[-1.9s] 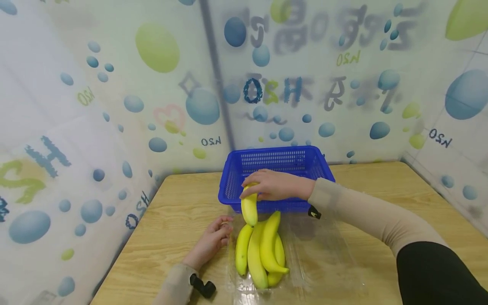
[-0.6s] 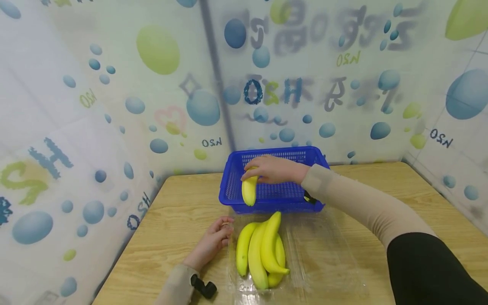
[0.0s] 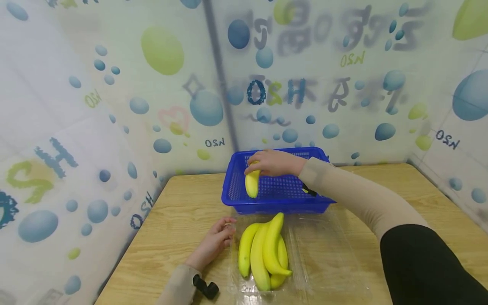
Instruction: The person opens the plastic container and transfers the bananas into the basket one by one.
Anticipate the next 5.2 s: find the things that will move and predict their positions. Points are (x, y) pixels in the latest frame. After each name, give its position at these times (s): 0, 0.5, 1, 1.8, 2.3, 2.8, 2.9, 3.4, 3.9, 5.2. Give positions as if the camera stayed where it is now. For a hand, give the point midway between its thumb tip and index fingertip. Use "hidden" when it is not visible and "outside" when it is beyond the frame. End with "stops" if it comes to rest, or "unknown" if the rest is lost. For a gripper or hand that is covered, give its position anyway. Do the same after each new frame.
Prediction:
yellow banana: (252, 180) (252, 181) (251, 183) (252, 191) (255, 193) (257, 193) (257, 192) (259, 188) (255, 189) (248, 188)
right hand: (249, 175) (248, 176) (247, 179) (248, 189) (251, 191) (253, 191) (254, 188) (273, 193) (263, 196) (257, 180)

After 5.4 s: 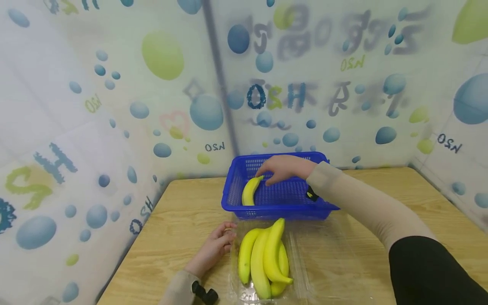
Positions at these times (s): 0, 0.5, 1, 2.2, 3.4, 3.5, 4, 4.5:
yellow banana: (271, 252) (271, 252) (271, 252) (270, 255) (267, 255) (267, 255) (264, 254) (260, 255)
right hand: (257, 182) (258, 199) (261, 226) (265, 257) (263, 255) (262, 255) (259, 253) (255, 254)

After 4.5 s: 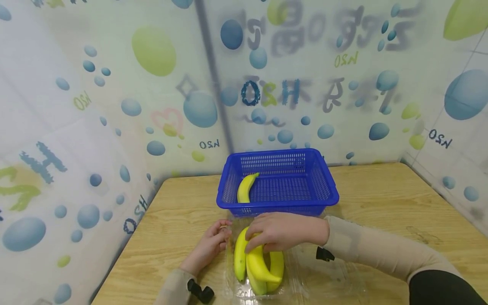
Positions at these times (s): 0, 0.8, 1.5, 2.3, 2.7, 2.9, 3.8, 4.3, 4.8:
yellow banana: (255, 252) (252, 236) (252, 213) (248, 192) (250, 184) (251, 182) (252, 176) stops
right hand: (250, 252) (250, 233) (250, 210) (249, 189) (250, 182) (250, 180) (251, 174) stops

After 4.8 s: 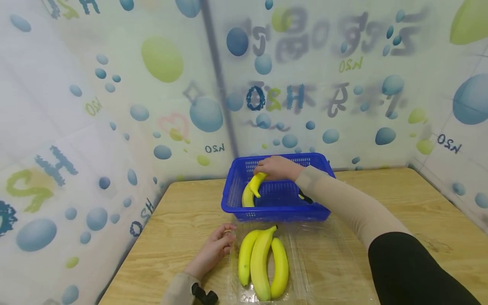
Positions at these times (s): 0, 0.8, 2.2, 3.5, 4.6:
yellow banana: (257, 180) (265, 183) (272, 188) (269, 182) (274, 181)
right hand: (255, 179) (262, 183) (273, 192) (269, 191) (265, 185)

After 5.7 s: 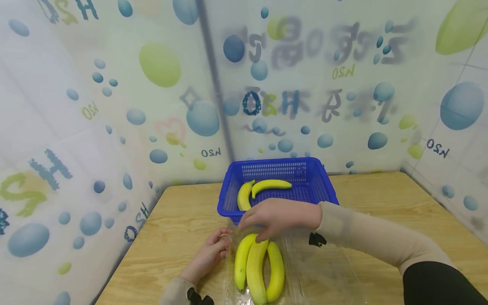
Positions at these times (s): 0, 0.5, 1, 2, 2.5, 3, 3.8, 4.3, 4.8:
right hand: (244, 238) (247, 264) (250, 270) (251, 270) (249, 268) (249, 266) stops

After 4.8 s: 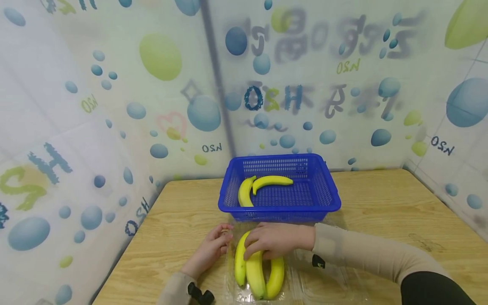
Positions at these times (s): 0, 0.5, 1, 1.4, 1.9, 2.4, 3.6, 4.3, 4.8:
large yellow banana: (254, 260) (252, 258) (252, 259) (252, 259) (252, 258) (250, 251) (252, 224) (253, 206) (255, 195)
right hand: (249, 259) (248, 257) (248, 257) (248, 259) (248, 257) (247, 249) (248, 222) (250, 205) (253, 195)

